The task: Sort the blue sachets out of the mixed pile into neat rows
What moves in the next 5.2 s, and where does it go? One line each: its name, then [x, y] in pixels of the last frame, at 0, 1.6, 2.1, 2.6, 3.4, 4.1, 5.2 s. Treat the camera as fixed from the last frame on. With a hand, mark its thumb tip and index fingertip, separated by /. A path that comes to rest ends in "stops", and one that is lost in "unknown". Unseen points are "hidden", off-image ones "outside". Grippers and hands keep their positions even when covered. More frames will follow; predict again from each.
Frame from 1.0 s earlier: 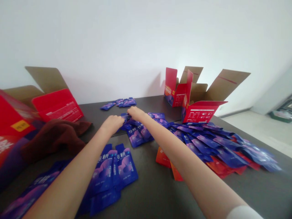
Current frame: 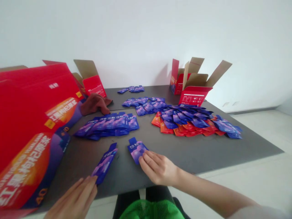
blue sachet: [105, 164] [80, 165] stops
blue sachet: [138, 151] [103, 156] stops
blue sachet: [141, 111] [141, 111] [141, 111] [148, 105] [141, 139] [133, 152] [115, 153]
blue sachet: hidden hidden hidden [157, 102] [152, 109] [151, 156] [126, 156]
right hand: [145, 166]/[140, 160] [107, 140]/[103, 135] [162, 98]/[156, 96] [157, 102]/[154, 98] [169, 120]/[157, 110] [152, 163]/[151, 144] [117, 175]/[119, 155]

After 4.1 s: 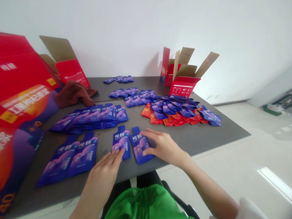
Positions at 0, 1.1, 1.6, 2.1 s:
blue sachet: [121, 144] [101, 147] [97, 144] hidden
blue sachet: [141, 147] [114, 149] [110, 143] [111, 150]
left hand: [118, 162]/[124, 151] [94, 172]/[107, 164] [85, 176]/[96, 162] [132, 103]/[131, 97]
right hand: [141, 153]/[140, 135] [104, 168]/[105, 148] [95, 162]/[101, 148] [144, 101]/[140, 93]

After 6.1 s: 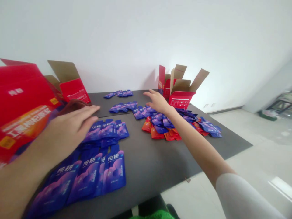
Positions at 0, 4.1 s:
right hand: [147, 104]/[143, 97] [137, 112]/[136, 101]

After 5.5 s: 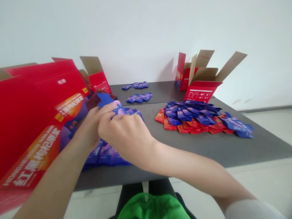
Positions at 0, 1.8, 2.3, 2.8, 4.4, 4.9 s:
blue sachet: [112, 106] [125, 145] [123, 150] [123, 150] [123, 150] hidden
blue sachet: hidden [131, 99] [131, 99] [131, 99] [128, 78] [110, 113]
blue sachet: hidden hidden hidden [141, 97] [145, 94] [112, 144]
left hand: [117, 102]/[120, 105] [115, 148]/[119, 135] unknown
right hand: [108, 126]/[100, 123] [119, 164]/[120, 158] [143, 101]/[140, 95] [143, 100]/[143, 95] [150, 94]/[146, 92] [121, 150]/[114, 141]

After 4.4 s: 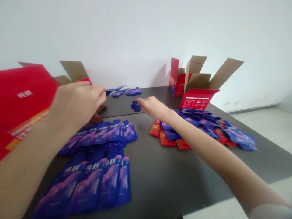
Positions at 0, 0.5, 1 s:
blue sachet: [114, 90] [89, 137] [57, 195]
blue sachet: [136, 106] [83, 200] [88, 188]
right hand: [142, 106]/[137, 104] [97, 209]/[87, 194] [84, 215]/[80, 200]

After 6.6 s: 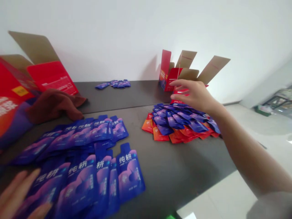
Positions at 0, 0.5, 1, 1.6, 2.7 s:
blue sachet: [130, 175] [130, 175] [130, 175] [130, 175] [126, 169]
right hand: [171, 96]/[169, 86] [192, 116]/[187, 103] [81, 210]/[81, 186] outside/[76, 203] [115, 212]/[113, 187]

